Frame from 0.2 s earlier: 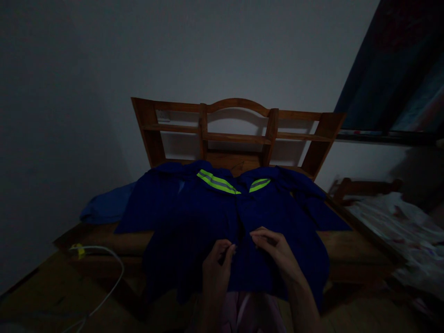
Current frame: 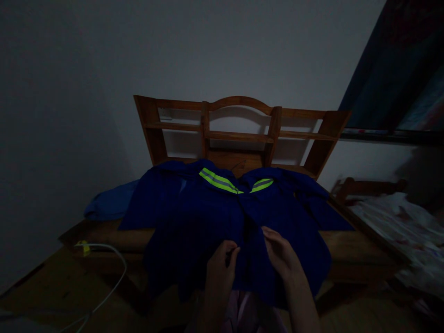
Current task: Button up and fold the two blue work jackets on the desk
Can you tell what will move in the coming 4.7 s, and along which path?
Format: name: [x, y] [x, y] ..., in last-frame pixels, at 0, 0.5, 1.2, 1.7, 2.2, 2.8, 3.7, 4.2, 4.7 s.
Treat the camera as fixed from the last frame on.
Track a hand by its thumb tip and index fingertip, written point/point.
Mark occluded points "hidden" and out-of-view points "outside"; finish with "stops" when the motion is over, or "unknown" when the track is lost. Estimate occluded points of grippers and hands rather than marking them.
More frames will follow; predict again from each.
left hand: [237, 248]/[238, 250] [231, 252]/[237, 248] [232, 271]/[242, 272] [240, 265]/[241, 289] [241, 251]/[245, 258] [237, 250]/[239, 259] [236, 250]/[241, 254] [237, 249]/[241, 251] [241, 254]/[243, 255]
right hand: [262, 233]/[258, 233] [245, 252]/[240, 247] [246, 251]/[243, 253] [250, 250]/[247, 251] [247, 253]/[244, 255] [245, 256]/[241, 254] [244, 257]/[241, 255] [245, 255]/[243, 255] [250, 252]/[248, 254]

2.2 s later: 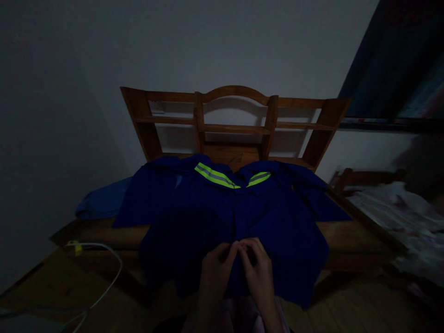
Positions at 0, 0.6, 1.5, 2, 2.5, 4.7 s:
left hand: [236, 245]/[241, 252] [233, 244]/[236, 252] [232, 245]/[237, 248] [232, 243]/[237, 245] [237, 248]/[239, 249] [234, 266]/[234, 254]
right hand: [242, 247]/[240, 249] [240, 250]/[236, 248] [240, 251]/[237, 249] [241, 249]/[239, 249] [246, 246]/[244, 248] [254, 273]/[250, 244]

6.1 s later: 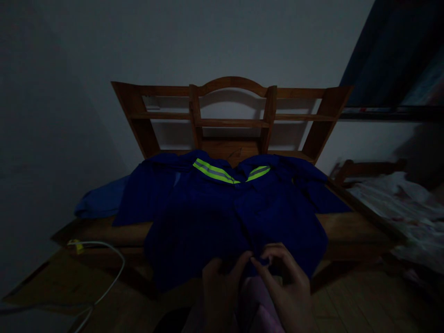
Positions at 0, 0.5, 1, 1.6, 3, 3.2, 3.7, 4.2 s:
left hand: [248, 252]/[240, 265] [244, 247]/[240, 250] [243, 247]/[239, 249] [242, 246]/[240, 256] [241, 248]/[243, 260] [241, 249]/[245, 262] [252, 256]/[251, 260] [247, 247]/[252, 265]
right hand: [259, 262]/[262, 262] [258, 266]/[250, 252] [255, 262]/[249, 253] [251, 258]/[254, 248] [254, 250]/[255, 250] [255, 250]/[257, 251] [259, 258]/[255, 255] [255, 256]/[252, 255]

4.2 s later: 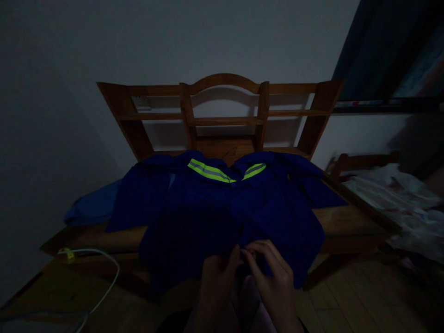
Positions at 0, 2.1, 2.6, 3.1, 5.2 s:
dark blue work jacket with reflective stripes: [232, 211] [232, 219] [232, 229] [231, 249] [227, 209]
right hand: [250, 255]/[247, 255] [320, 268]/[316, 259] unknown

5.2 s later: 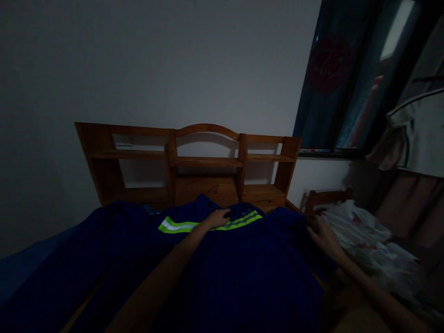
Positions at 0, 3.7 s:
dark blue work jacket with reflective stripes: [205, 264] [206, 281]
left hand: [232, 217]/[233, 212] [172, 241]/[169, 242]
right hand: [307, 226]/[306, 213] [270, 253]/[269, 253]

